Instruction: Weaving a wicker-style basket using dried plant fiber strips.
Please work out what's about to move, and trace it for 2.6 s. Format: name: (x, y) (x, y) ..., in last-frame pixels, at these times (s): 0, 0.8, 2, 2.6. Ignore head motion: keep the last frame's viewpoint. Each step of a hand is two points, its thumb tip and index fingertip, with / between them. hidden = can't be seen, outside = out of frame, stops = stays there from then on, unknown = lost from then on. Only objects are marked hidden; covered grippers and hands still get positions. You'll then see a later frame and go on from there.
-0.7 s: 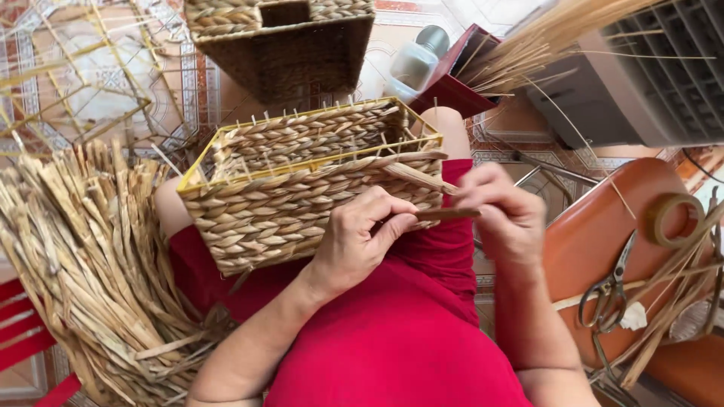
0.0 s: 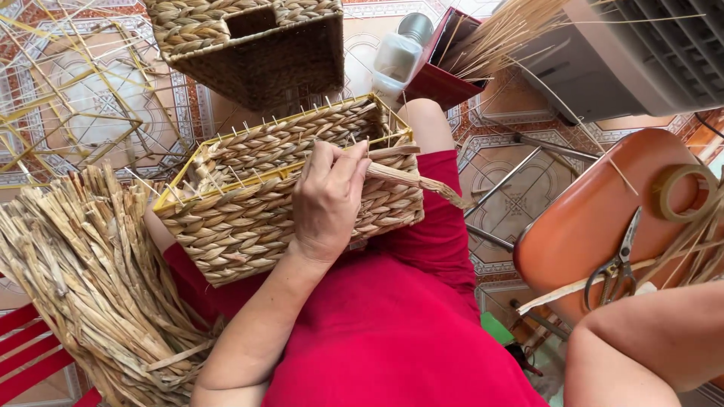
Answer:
dried plant fiber strip: (419, 182) (406, 196) (393, 148) (449, 107)
left hand: (369, 162)/(364, 143) (354, 182)/(352, 175) (382, 163)/(380, 154) (370, 154)/(364, 151)
right hand: (587, 135)/(583, 132) (372, 163)/(369, 145) (400, 150)/(402, 147) (426, 179)/(436, 172)

